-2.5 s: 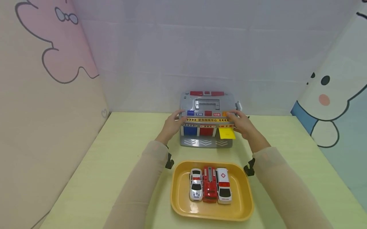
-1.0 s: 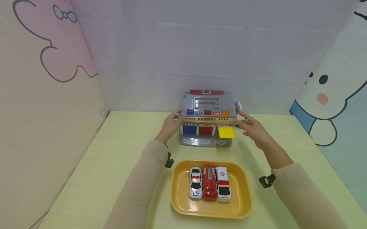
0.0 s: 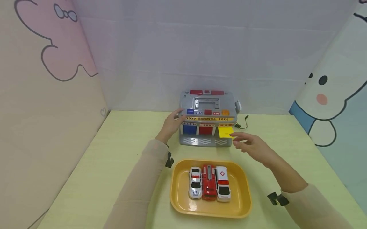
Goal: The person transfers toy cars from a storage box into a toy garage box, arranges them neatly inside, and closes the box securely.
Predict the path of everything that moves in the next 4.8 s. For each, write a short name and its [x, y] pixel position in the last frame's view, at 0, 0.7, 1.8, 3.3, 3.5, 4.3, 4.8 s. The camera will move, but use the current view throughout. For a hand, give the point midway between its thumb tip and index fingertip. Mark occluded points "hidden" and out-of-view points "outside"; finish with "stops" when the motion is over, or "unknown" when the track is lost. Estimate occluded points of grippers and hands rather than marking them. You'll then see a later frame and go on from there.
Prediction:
white toy ambulance: [223, 183] [223, 183] [223, 183] [223, 182] [224, 181] [229, 175] [236, 165]
right hand: [231, 139] [225, 161] [219, 176] [219, 176] [220, 176] [226, 169] [234, 159]

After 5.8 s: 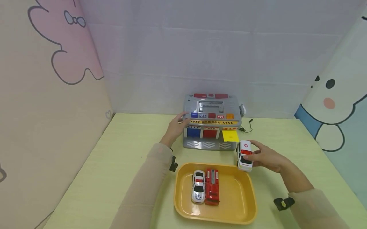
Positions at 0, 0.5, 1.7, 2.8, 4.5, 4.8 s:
white toy ambulance: [245, 155] [241, 152] [229, 149] [228, 147] hidden hidden
right hand: [244, 149] [241, 146] [226, 143] [229, 141] [234, 140] [239, 130]

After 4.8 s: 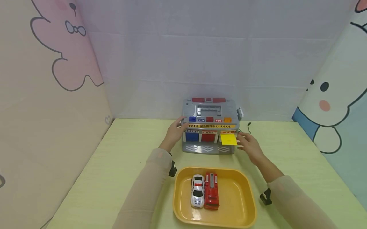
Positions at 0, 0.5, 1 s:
right hand: [237, 133] [233, 130] [231, 129]

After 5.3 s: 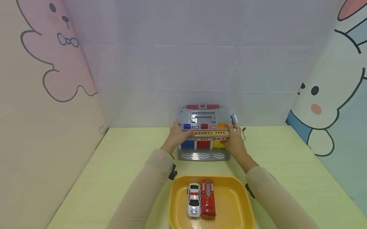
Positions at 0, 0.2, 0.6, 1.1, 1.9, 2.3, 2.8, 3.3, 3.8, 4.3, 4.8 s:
left hand: [186, 126] [187, 126] [187, 123] [189, 122] [191, 126] [190, 125] [188, 124] [187, 127] [186, 131] [185, 134] [184, 137]

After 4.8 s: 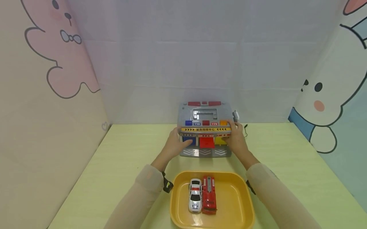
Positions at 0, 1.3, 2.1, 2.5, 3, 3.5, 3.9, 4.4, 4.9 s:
left hand: [185, 133] [198, 155] [205, 180] [206, 185] [209, 188] [209, 193] [209, 194] [211, 195] [212, 192]

